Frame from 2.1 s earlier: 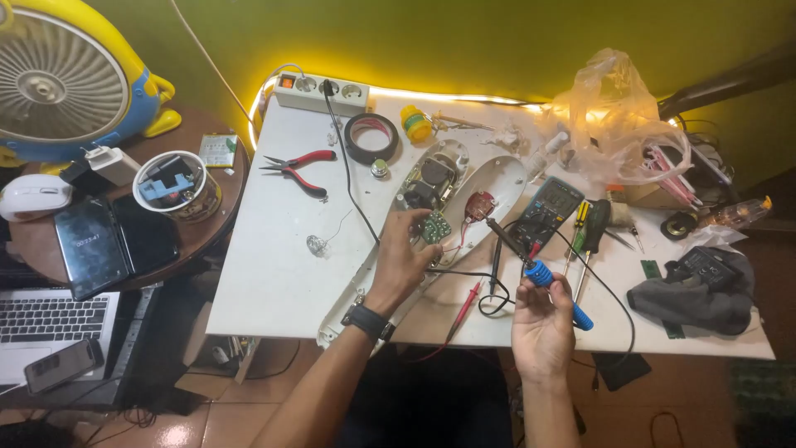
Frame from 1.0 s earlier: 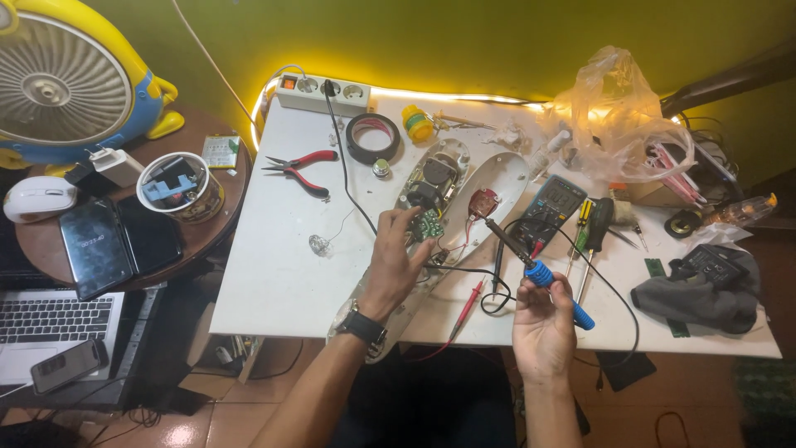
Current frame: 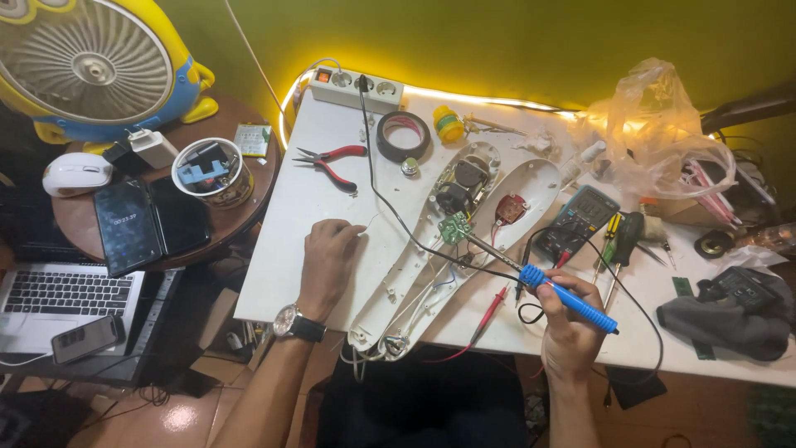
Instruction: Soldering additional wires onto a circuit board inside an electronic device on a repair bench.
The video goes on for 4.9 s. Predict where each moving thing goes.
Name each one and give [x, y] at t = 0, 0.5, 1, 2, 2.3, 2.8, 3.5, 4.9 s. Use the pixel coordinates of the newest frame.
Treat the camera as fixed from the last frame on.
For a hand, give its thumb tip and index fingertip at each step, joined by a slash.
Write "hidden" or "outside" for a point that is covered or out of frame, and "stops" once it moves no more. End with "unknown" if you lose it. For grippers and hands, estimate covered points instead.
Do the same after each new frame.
blue soldering iron: [531, 276] [528, 275] [551, 272] [518, 284] stops
thin silver solder wire: [361, 234] hidden hidden [429, 239] stops
left hand: [363, 240]/[364, 230] [380, 230]/[387, 214] [424, 243]/[430, 245] [421, 250]/[428, 237] stops
right hand: [543, 287]/[555, 282] [541, 284]/[553, 279] [569, 285]/[575, 286] [531, 295]/[542, 290] [530, 297]/[540, 292] [523, 302]/[531, 297] stops

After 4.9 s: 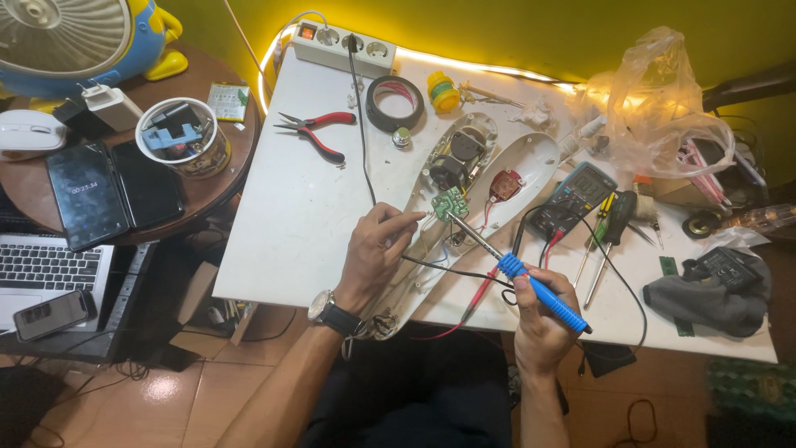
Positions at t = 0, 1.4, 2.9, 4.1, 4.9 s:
right hand: [523, 277]/[531, 275] [516, 287]/[525, 279] [514, 285]/[520, 275] [509, 292]/[512, 285] [504, 293]/[508, 285]

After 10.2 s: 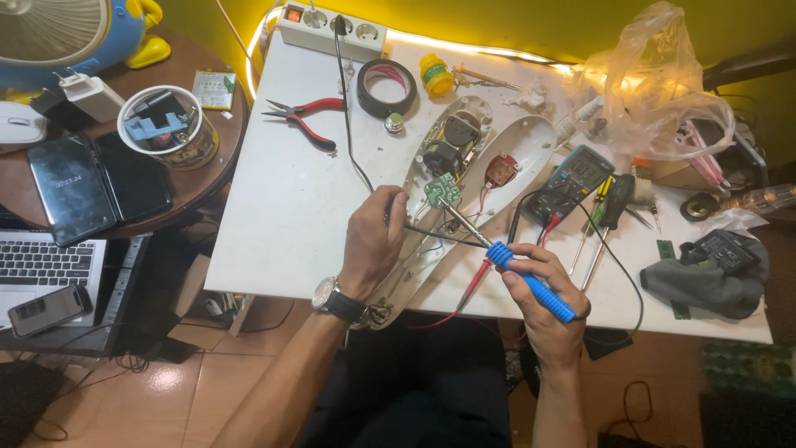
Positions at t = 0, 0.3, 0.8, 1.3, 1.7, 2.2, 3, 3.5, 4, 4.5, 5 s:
blue soldering iron: [500, 255] [502, 253] [532, 238] [503, 249] [501, 253] stops
left hand: [402, 193]/[407, 196] [401, 208]/[405, 198] [391, 200]/[398, 192] [403, 209]/[408, 200] [408, 210]/[408, 201] stops
right hand: [506, 273]/[510, 265] [503, 276]/[511, 258] [551, 248]/[552, 245] [514, 257]/[521, 255] [514, 264]/[519, 260] [508, 267]/[518, 258] [503, 274]/[507, 268] [506, 277]/[511, 256] [504, 280]/[508, 263] stops

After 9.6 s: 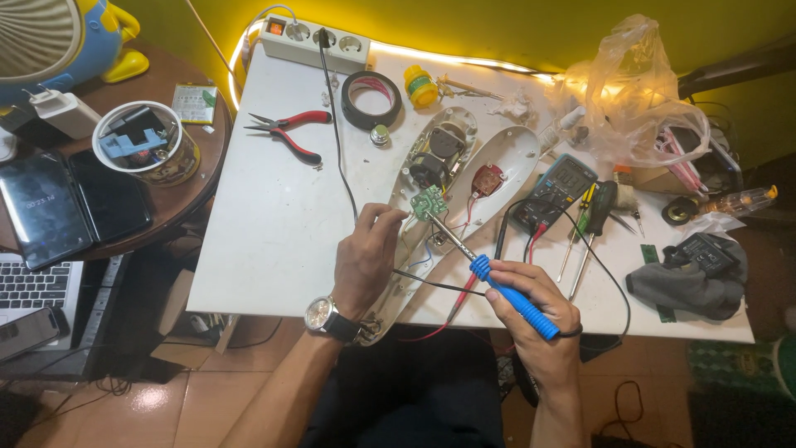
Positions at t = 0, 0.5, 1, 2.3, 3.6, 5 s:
blue soldering iron: [483, 268] [483, 268] [483, 268] [482, 267] [482, 269] [507, 271]
right hand: [487, 294]/[488, 275] [488, 294]/[489, 274] [488, 294]/[489, 274] [488, 294]/[488, 275] [488, 295]/[488, 276] [521, 290]/[524, 276]

